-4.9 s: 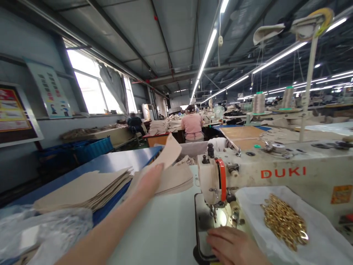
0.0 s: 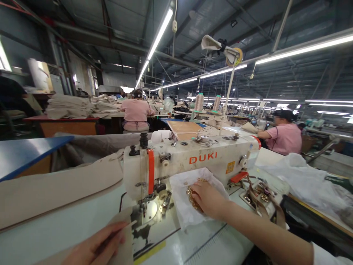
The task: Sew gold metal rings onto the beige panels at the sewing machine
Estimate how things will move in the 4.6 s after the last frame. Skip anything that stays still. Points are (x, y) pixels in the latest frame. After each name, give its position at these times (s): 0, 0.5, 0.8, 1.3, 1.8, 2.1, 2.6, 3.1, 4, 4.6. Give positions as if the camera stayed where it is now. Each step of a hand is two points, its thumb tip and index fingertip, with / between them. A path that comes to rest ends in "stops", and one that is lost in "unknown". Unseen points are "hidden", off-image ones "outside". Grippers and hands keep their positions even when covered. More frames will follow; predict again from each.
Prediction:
beige fabric panel: hidden hidden hidden (94, 260) (98, 260) outside stops
gold metal ring: hidden hidden hidden (184, 186) (188, 186) (150, 228) (138, 233) (130, 243) (129, 238) (125, 252)
small beige fabric strip: hidden hidden hidden (129, 222) (131, 225) (140, 234) (134, 233) (134, 240) (123, 243) (124, 254)
right hand: (193, 193)/(191, 194) (189, 194)/(186, 192) (183, 187)/(185, 186) (182, 188)/(184, 184) (190, 186)/(185, 189) (154, 232)/(152, 230) (137, 234)/(142, 230) (130, 240)/(132, 236) (126, 237)/(132, 236) (130, 257)/(129, 254)

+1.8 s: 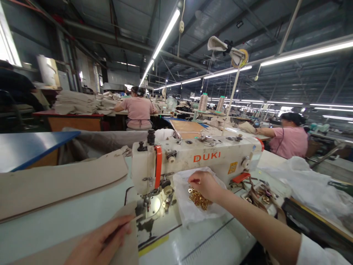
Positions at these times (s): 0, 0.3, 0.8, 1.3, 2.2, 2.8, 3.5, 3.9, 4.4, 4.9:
beige fabric panel: (105, 248) outside outside outside outside outside outside outside outside outside
gold metal ring: (190, 183) (154, 221) (143, 224) (136, 233) (135, 229) (131, 243) (134, 233) (131, 234) (134, 232) (133, 232)
small beige fabric strip: (136, 218) (144, 226) (139, 225) (139, 231) (128, 234) (130, 244) (134, 235) (133, 233) (135, 231) (138, 230)
left hand: (126, 229)/(132, 222) (134, 234)/(144, 232) (131, 228)/(136, 237) (138, 231)/(137, 237) (137, 231)/(132, 233) (121, 254)/(122, 250) (132, 238)/(124, 239) (127, 239)/(129, 235) (129, 235)/(134, 238) (118, 235)/(125, 225)
right hand: (193, 183)/(188, 186) (159, 225)/(156, 223) (142, 225)/(147, 222) (136, 231)/(137, 227) (132, 228)/(137, 228) (135, 247)/(135, 244) (138, 237)/(141, 236) (136, 236)/(136, 236) (141, 232)/(135, 237) (141, 231)/(142, 233)

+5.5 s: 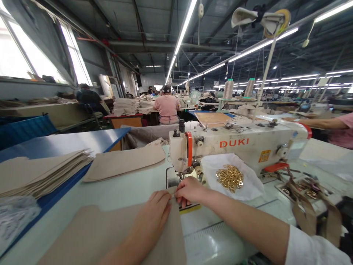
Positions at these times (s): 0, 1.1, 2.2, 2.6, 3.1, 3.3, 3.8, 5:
beige fabric panel: (113, 234) (127, 221) (128, 210) (133, 207) (132, 208) (129, 210) (135, 207) (147, 189)
left hand: (168, 204)/(174, 201) (172, 196)/(175, 201) (172, 196)/(175, 202) (173, 196)/(175, 202) (174, 196)/(177, 201) (171, 197)/(178, 200) (178, 194)/(183, 196) (181, 185)/(186, 184)
right hand: (174, 198)/(176, 199) (183, 199)/(180, 203) (176, 218)/(178, 219) (176, 219)/(179, 220) (176, 214)/(178, 214) (177, 211)/(177, 211) (182, 204)/(182, 204) (185, 195)/(184, 193)

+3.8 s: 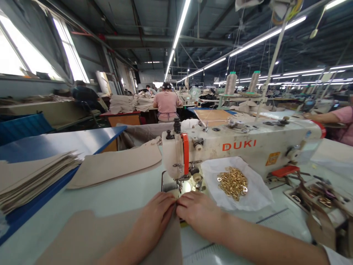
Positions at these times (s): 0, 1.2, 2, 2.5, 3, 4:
beige fabric panel: (110, 237) (125, 217) (124, 217) (125, 215) (124, 218) (6, 227)
left hand: (174, 205)/(180, 205) (178, 192)/(184, 191) (176, 200)/(183, 193) (175, 197)/(182, 189) (176, 193)/(183, 188) outside/(33, 193)
right hand: (178, 216)/(179, 215) (182, 203)/(181, 201) (183, 212)/(183, 212) (182, 206)/(181, 208) (182, 205)/(180, 204) (178, 219)/(164, 212)

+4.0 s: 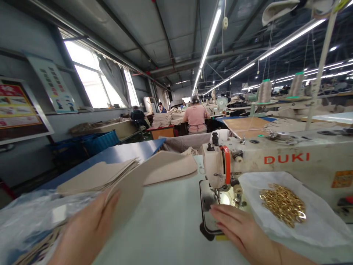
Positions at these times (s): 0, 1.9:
beige fabric panel: (122, 199) (166, 168)
beige fabric panel: (91, 179) (119, 205)
left hand: (118, 201)/(131, 181) (168, 216)/(183, 207)

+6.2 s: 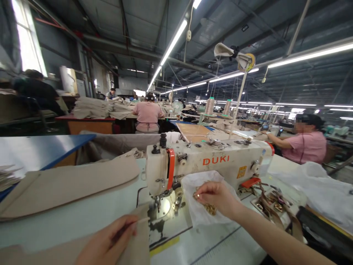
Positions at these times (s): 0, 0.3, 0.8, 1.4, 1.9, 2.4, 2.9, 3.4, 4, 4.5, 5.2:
beige fabric panel: (110, 249) outside outside outside outside outside outside outside outside outside outside
gold metal ring: (196, 195) (165, 223) (149, 224) (148, 223) (146, 226) (145, 228) (143, 239) (142, 233) stops
small beige fabric strip: (142, 220) (143, 225) (143, 227) (144, 226) (145, 226) (139, 230) (141, 240) (144, 231) (144, 231) (144, 231) (146, 228)
left hand: (135, 227)/(138, 230) (135, 230)/(140, 237) (137, 233)/(139, 241) (138, 232)/(141, 241) (141, 233)/(143, 238) (146, 226)/(144, 225) (141, 242)/(139, 241) (140, 239)/(134, 240) (143, 235)/(135, 234) (139, 237)/(134, 236) (132, 244)/(139, 227)
right hand: (193, 199)/(194, 201) (166, 226)/(166, 225) (144, 228)/(146, 223) (147, 225)/(147, 224) (148, 228)/(147, 227) (144, 226)/(148, 226) (136, 251)/(142, 235) (148, 230)/(149, 238) (148, 231)/(148, 237) (147, 233)/(146, 235) (142, 231)/(150, 232)

